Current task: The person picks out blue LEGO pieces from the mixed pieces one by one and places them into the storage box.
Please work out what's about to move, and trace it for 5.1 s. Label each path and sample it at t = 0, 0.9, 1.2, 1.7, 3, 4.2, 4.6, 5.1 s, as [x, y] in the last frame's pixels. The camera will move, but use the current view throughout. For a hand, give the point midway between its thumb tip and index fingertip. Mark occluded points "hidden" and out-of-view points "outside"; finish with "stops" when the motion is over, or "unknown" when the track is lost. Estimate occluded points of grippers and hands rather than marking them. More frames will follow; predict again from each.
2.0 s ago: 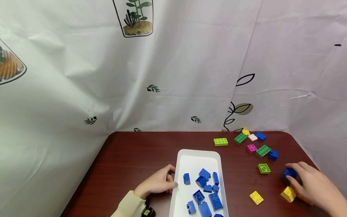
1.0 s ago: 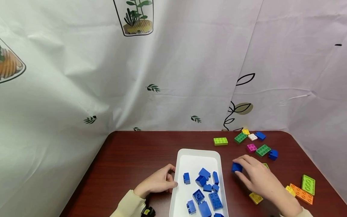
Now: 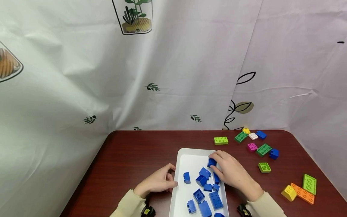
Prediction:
small blue square LEGO brick: [274, 154] [274, 154] [274, 154] [274, 154] [271, 153] [248, 150] [223, 161] [203, 177]
right hand: [208, 166] [207, 165] [214, 160] [233, 152] [273, 156] [245, 152] [220, 163] [200, 181]

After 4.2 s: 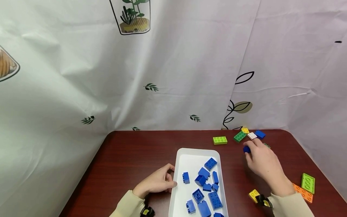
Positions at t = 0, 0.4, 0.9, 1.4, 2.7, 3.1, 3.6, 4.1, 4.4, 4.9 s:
small blue square LEGO brick: [247, 149] [222, 160] [202, 177] [195, 186] [187, 191] stops
blue LEGO brick: [260, 134] [260, 134] [260, 134] [260, 134] [260, 134] [260, 134] [259, 136] [259, 137] [261, 136] [267, 140]
right hand: [244, 152] [219, 163] [199, 181] [189, 192] [191, 181] [214, 156] [238, 137] [254, 137] [259, 139] [270, 143]

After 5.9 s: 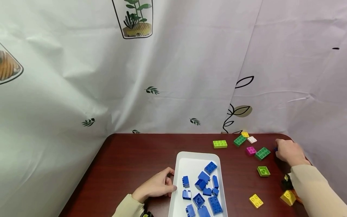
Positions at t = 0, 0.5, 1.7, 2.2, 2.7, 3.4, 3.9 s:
blue LEGO brick: [277, 149] [275, 143] [209, 161] [195, 170] [193, 175] stops
right hand: [280, 150] [275, 145] [204, 164] [189, 174] [184, 179] [205, 170] unknown

